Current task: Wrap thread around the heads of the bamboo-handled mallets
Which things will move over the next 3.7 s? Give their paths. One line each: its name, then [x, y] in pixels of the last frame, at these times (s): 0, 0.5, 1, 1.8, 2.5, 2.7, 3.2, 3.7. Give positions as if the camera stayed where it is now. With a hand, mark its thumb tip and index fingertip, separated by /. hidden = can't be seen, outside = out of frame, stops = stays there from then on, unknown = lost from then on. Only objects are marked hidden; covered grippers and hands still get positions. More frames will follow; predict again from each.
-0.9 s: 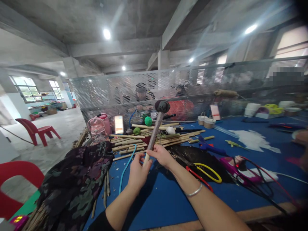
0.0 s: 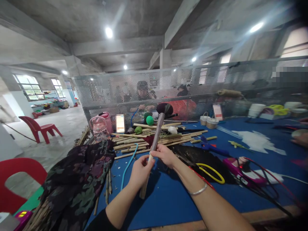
left hand: [155, 159]/[152, 159] [154, 159]/[153, 160] [156, 162]/[158, 162] [156, 165]/[151, 164] [158, 165]/[153, 165] [156, 163]/[156, 166] [156, 163]/[155, 165] [156, 164]/[154, 167]

